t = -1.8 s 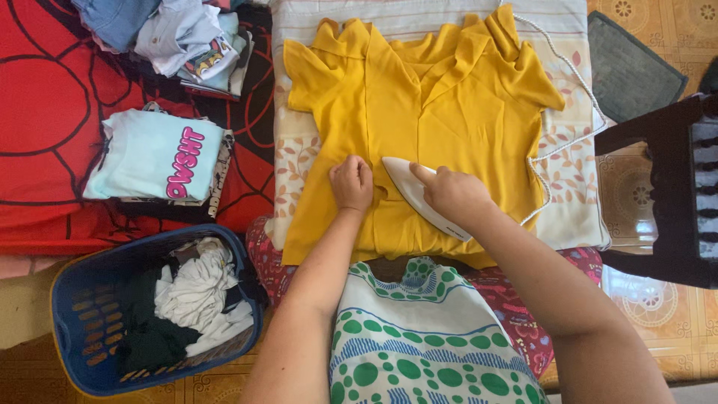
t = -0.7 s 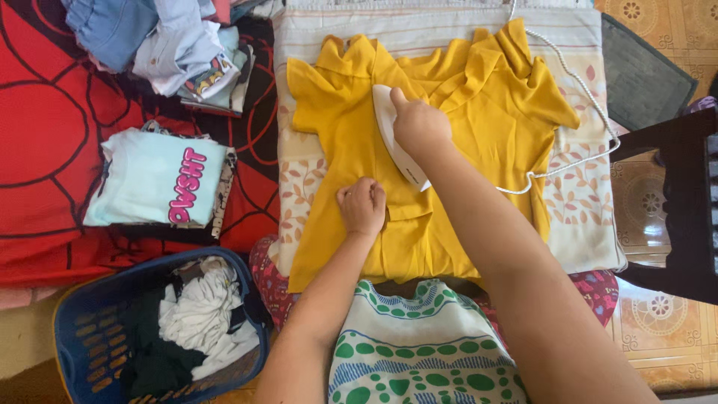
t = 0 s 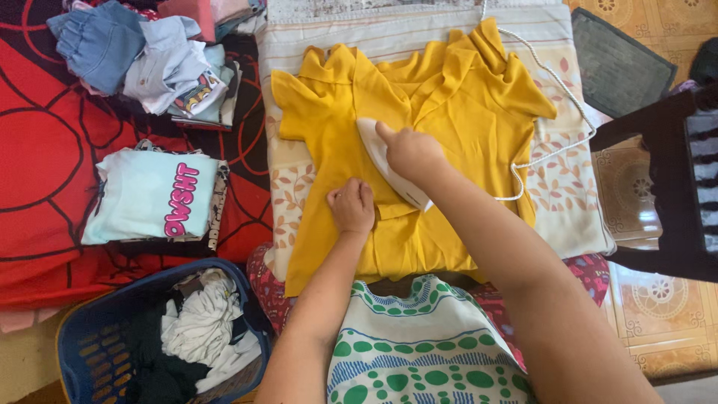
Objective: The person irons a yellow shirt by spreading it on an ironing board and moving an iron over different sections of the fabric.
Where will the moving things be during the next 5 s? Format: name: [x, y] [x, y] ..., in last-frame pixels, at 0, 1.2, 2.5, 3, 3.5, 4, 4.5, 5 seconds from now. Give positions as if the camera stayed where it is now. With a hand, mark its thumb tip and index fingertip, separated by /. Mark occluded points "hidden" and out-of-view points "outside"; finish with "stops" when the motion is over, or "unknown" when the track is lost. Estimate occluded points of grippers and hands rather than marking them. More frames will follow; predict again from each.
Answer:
white clothes iron: [394, 164] [453, 168] [476, 129] [533, 171] [511, 164] [491, 129] [483, 137] [470, 185]
left hand: [366, 185]/[365, 188] [398, 202]/[391, 185] [399, 206]/[398, 185] [399, 205]/[399, 182] [400, 205]/[398, 180] [401, 199]/[396, 186] stops
right hand: [394, 150]/[383, 124] [455, 154]/[452, 130] [483, 111]/[481, 87] [538, 160]/[541, 136] [512, 153]/[511, 130] [482, 113]/[504, 100] [474, 134]/[485, 117] [463, 197]/[465, 175]

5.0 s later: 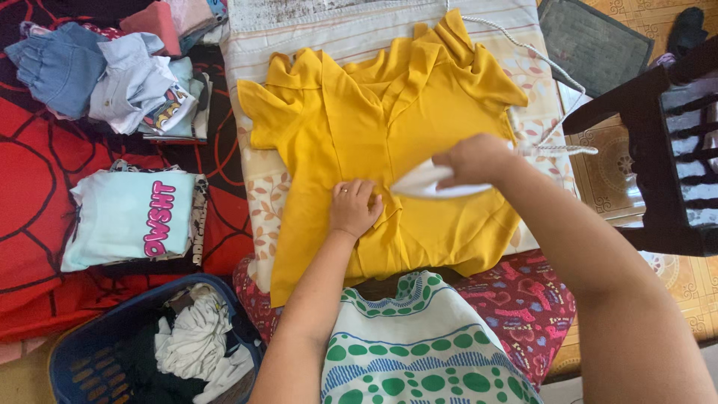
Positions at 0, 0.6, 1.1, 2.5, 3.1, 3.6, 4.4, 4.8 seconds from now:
white clothes iron: [447, 178] [468, 182] [442, 126] [460, 111] [450, 128] [432, 151] [443, 191] [458, 192]
right hand: [441, 191]/[442, 169] [455, 172]/[478, 156] [428, 102]/[450, 94] [450, 88]/[474, 77] [437, 110]/[455, 99] [419, 142]/[432, 125] [434, 188]/[447, 172] [445, 184]/[462, 170]

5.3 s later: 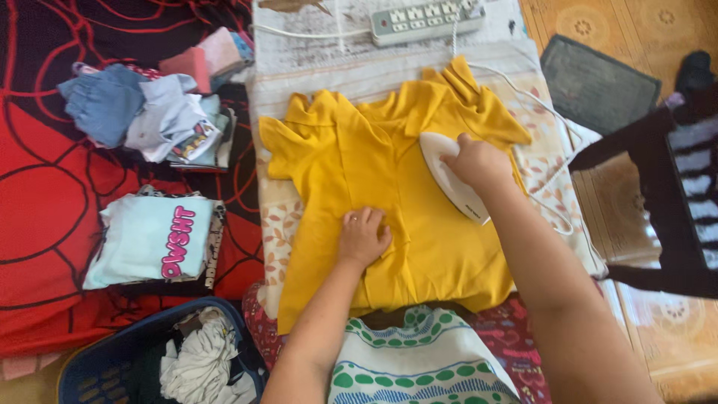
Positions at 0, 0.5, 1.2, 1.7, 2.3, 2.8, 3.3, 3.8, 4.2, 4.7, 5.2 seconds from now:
white clothes iron: [454, 176] [453, 171] [472, 236] [463, 234] [448, 202] [394, 215] [366, 223] [365, 211] [368, 205] stops
left hand: [387, 228]/[380, 214] [387, 227]/[382, 214] [389, 223]/[382, 209] [389, 223]/[382, 209] [386, 223]/[380, 211] [296, 271]/[281, 263] [294, 287]/[284, 290] [296, 291]/[285, 292] [299, 290]/[288, 292] [302, 284]/[290, 283] [295, 261]/[287, 259]
right hand: [440, 160]/[460, 148] [439, 154]/[460, 137] [662, 119]/[683, 122] [452, 228]/[452, 207] [430, 188]/[433, 169] [373, 215]/[370, 194] [348, 249]/[355, 223] [341, 232]/[353, 206] [341, 221]/[357, 196] stops

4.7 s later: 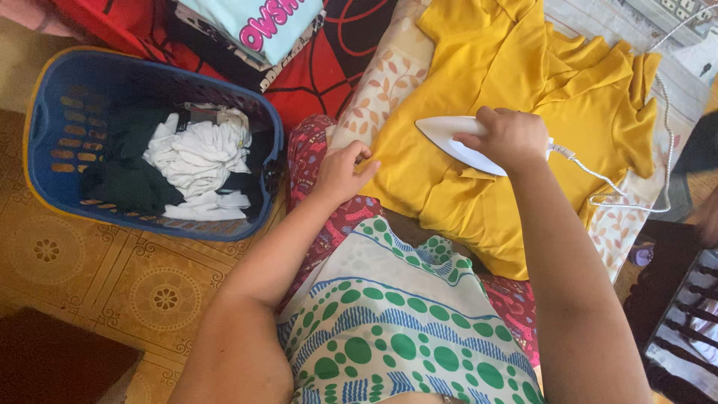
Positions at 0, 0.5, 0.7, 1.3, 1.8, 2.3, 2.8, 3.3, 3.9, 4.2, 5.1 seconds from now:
white clothes iron: [473, 143] [474, 143] [473, 142] [481, 137] [480, 105] [496, 86] [462, 136] [496, 151] [504, 91] [488, 107] [484, 163]
left hand: [378, 165]/[366, 156] [387, 140]/[377, 132] [409, 97]/[399, 91] [435, 51]/[428, 45] [401, 108]/[399, 86] [407, 103]/[407, 86] stops
right hand: [458, 142]/[485, 129] [457, 141]/[485, 128] [458, 140]/[486, 129] [466, 128]/[495, 123] [471, 86]/[500, 85] [496, 54]/[525, 58] [455, 121]/[478, 114] [493, 129]/[522, 127] [521, 55]/[538, 49] [498, 74]/[514, 61] [482, 150]/[493, 136]

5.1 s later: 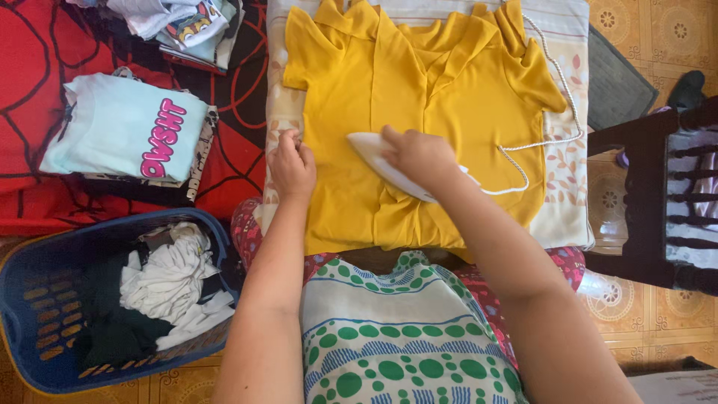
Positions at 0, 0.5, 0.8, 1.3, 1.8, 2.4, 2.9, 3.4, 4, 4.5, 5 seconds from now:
white clothes iron: [397, 164] [443, 167] [445, 170] [448, 172] [488, 172] [491, 123] outside outside stops
left hand: [303, 145]/[296, 133] [308, 149]/[297, 133] [308, 149]/[297, 134] [310, 151]/[299, 134] [360, 158]/[352, 138] [387, 167]/[381, 148] [388, 160]/[380, 142] [390, 161]/[384, 143] [393, 163]/[386, 144] [330, 178]/[316, 164] [329, 183]/[307, 161]
right hand: [383, 158]/[387, 140] [438, 153]/[451, 138] [438, 154]/[451, 139] [438, 154]/[452, 140] [482, 151]/[502, 141] [488, 98]/[508, 88] outside outside outside [339, 163]/[337, 123] [342, 176]/[340, 141]

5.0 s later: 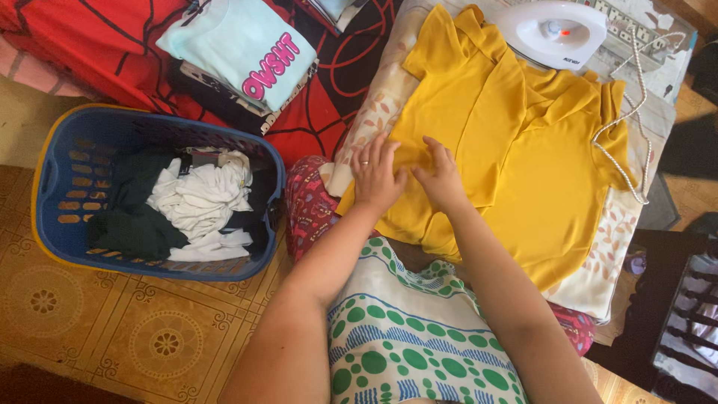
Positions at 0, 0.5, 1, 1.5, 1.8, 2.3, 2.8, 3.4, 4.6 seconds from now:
white clothes iron: [554, 35] [554, 35] [554, 35] [537, 28] [542, 41] [493, 117] [448, 60] [469, 126] [472, 121]
left hand: [402, 171]/[395, 142] [414, 170]/[413, 143] [416, 158]/[410, 134] [416, 153]/[409, 133] [416, 154]/[409, 135] [414, 153]/[410, 138] [415, 153]/[411, 143] [416, 153]/[413, 134] [415, 153]/[412, 135]
right hand: [415, 170]/[427, 139] [420, 160]/[430, 135] [510, 69]/[520, 52] [544, 39]/outside [552, 49]/[564, 22] [501, 117]/[500, 81] [451, 48]/[452, 20] [469, 127]/[465, 97] [472, 120]/[474, 88]

